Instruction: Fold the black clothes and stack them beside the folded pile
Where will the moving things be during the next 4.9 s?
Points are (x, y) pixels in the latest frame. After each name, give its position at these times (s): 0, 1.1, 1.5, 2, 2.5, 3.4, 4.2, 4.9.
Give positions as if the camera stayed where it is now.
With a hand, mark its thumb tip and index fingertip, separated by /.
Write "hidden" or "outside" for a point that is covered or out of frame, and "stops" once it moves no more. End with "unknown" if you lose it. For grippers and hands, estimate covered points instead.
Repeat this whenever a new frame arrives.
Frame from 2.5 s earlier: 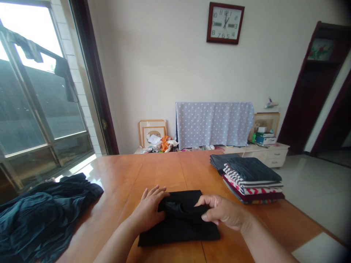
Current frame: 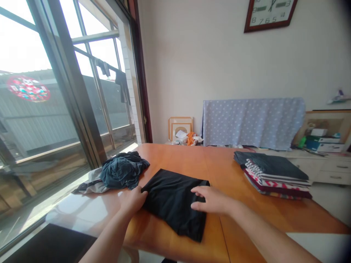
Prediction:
black garment: (174, 201) (185, 210) (185, 210) (187, 211) (185, 211) (184, 202) (186, 179) (186, 183)
left hand: (146, 192)/(144, 195) (153, 239)/(158, 214) (154, 227)/(161, 220) (155, 209)/(161, 210) (148, 238)/(157, 221) (157, 164)/(159, 165) (169, 154)/(170, 153) (169, 159)/(170, 161)
right hand: (194, 209)/(191, 193) (228, 236)/(217, 225) (225, 224)/(217, 221) (222, 210)/(218, 214) (215, 245)/(212, 239) (208, 168)/(208, 172) (200, 154)/(199, 156) (203, 161)/(202, 163)

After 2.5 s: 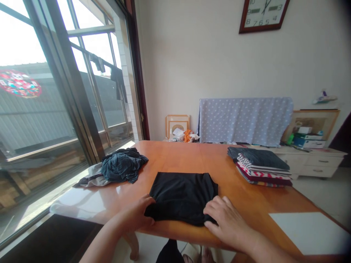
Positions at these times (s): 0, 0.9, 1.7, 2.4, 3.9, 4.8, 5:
black garment: (182, 198) (182, 191) (183, 173) (183, 176) (184, 178) (182, 186) (182, 189)
left hand: (150, 221)/(157, 207) (156, 158)/(158, 159) (166, 150)/(167, 149) (167, 155)/(168, 156) (169, 158)/(167, 164) (170, 171)/(169, 166) (165, 179)/(165, 180)
right hand: (208, 224)/(206, 220) (203, 160)/(203, 164) (196, 150)/(195, 151) (199, 156)/(198, 158) (196, 157)/(198, 163) (194, 168)/(194, 163) (202, 180)/(200, 177)

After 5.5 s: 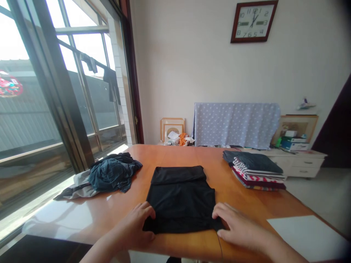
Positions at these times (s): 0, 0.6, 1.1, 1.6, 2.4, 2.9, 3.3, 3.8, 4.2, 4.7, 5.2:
black garment: (180, 199) (181, 185) (178, 181) (179, 177) (181, 177) (181, 178) (178, 178) (175, 177) (174, 178) (174, 177) (181, 173)
left hand: (147, 236)/(153, 221) (153, 195)/(152, 195) (156, 178)/(156, 176) (162, 165)/(160, 166) (175, 168)/(175, 166) (175, 172)/(171, 167) (167, 170)/(162, 166) (154, 166)/(153, 170) (159, 172)/(154, 173) (160, 169)/(158, 170) (169, 159)/(166, 160)
right hand: (227, 233)/(217, 222) (212, 194)/(211, 194) (201, 171)/(200, 172) (197, 163)/(199, 168) (189, 165)/(189, 163) (188, 171)/(191, 166) (188, 171)/(192, 166) (178, 159)/(179, 159) (177, 162)/(179, 162) (178, 160)/(178, 161) (193, 157)/(188, 161)

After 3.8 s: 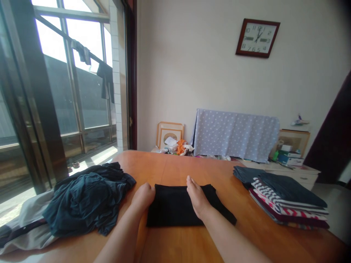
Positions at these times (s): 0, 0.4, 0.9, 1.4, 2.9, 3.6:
black garment: (184, 206) (182, 206) (183, 205) (195, 201) (218, 205) (215, 202)
left hand: (154, 187)/(152, 192) (161, 196)/(154, 196) (163, 192)/(160, 194) (179, 181)/(174, 180) (207, 179)/(202, 181) (209, 209)/(203, 198)
right hand: (189, 179)/(188, 176) (187, 183)/(186, 180) (188, 180)/(185, 179) (210, 178)/(200, 180) (237, 188)/(233, 193) (233, 215)/(236, 217)

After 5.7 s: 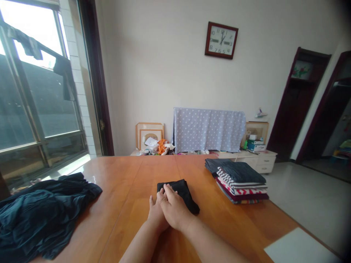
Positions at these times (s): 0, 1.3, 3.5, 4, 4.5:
black garment: (180, 196) (171, 200) (177, 199) (175, 199) (177, 189)
right hand: (160, 194)/(163, 184) (173, 192)/(177, 184) (182, 190)/(182, 195) (180, 192)/(180, 191) (183, 177)/(181, 175)

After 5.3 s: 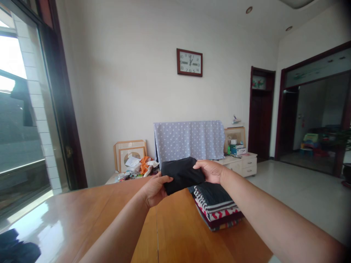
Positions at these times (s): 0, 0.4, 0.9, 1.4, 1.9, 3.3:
black garment: (183, 175) (199, 165) (199, 171) (199, 176) stops
left hand: (173, 180)/(173, 171) (194, 169)/(192, 163) (197, 178)/(194, 173) (195, 178)/(191, 174) (197, 183)/(194, 175) (187, 187)/(183, 182)
right hand: (195, 170)/(190, 168) (209, 164)/(205, 160) (207, 171)/(202, 166) (210, 170)/(210, 170) (211, 171)/(211, 172) (200, 174)/(199, 172)

